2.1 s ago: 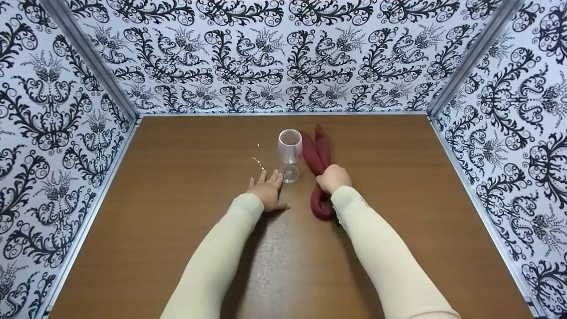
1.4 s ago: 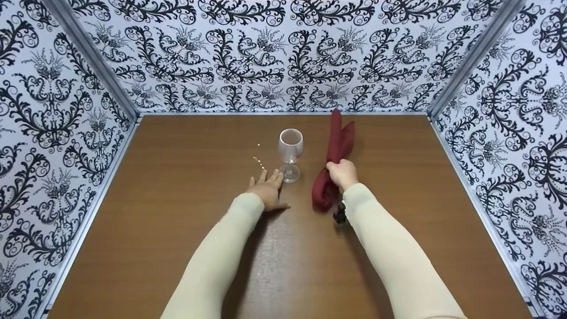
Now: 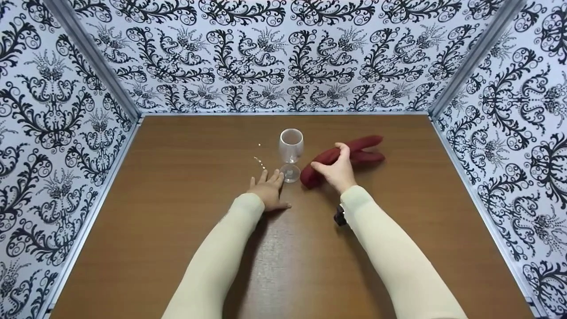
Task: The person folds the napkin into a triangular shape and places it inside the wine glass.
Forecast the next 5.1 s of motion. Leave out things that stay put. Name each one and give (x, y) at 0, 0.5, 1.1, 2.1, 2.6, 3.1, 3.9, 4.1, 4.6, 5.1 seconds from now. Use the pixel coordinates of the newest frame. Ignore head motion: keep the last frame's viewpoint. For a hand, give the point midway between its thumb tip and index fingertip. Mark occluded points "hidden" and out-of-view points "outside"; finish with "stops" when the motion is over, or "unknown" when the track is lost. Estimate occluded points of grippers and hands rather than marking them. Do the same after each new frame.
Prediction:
rolled dark red cloth napkin: (336, 155) (336, 152) (339, 144) (341, 112) (327, 106) (325, 101) (329, 105) (329, 105) (326, 106) (323, 107)
right hand: (326, 156) (331, 155) (336, 143) (339, 111) (320, 108) (302, 116) (295, 122) (297, 122) (298, 124) (296, 127)

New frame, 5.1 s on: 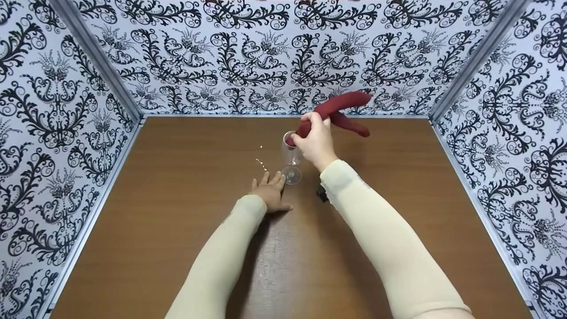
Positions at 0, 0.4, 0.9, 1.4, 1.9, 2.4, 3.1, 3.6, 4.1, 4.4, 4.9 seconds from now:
rolled dark red cloth napkin: (325, 110) (323, 112) (318, 113) (316, 113) (314, 115) (308, 118) (306, 125) (306, 125) (309, 125) (311, 122) (307, 125)
right hand: (298, 129) (298, 131) (295, 133) (293, 134) (292, 131) (291, 136) (290, 139) (289, 138) (291, 131) (299, 126) (295, 133)

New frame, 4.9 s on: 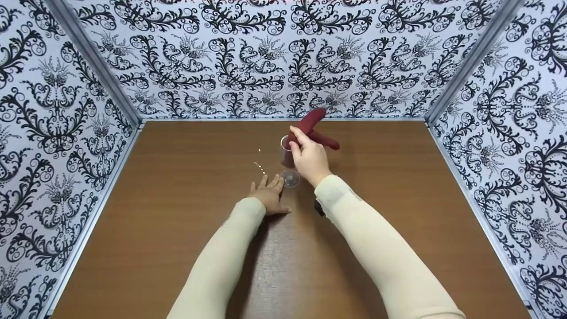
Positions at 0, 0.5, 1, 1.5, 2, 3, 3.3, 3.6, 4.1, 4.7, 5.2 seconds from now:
right hand: (292, 136) (293, 137) (292, 137) (292, 138) (291, 138) (312, 139) (324, 150) (320, 161) (318, 151) stops

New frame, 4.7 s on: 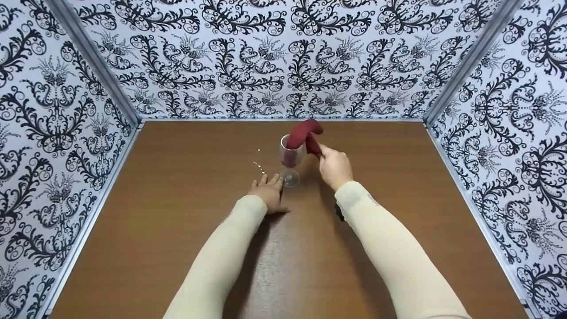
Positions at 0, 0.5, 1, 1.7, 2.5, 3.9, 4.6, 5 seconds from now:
rolled dark red cloth napkin: (299, 136) (300, 136) (315, 133) (309, 133) (303, 136) (291, 142) stops
left hand: (288, 196) (321, 177) (326, 144) (318, 131) (304, 111) (263, 125) (273, 132) (281, 135)
right hand: (317, 151) (318, 154) (319, 159) (319, 154) (324, 153) (330, 150) (326, 147) (308, 142)

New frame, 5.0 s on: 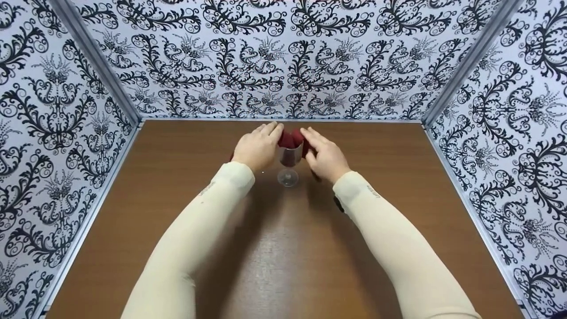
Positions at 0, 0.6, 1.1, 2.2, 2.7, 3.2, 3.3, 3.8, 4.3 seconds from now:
left hand: (280, 134) (284, 140) (277, 142) stops

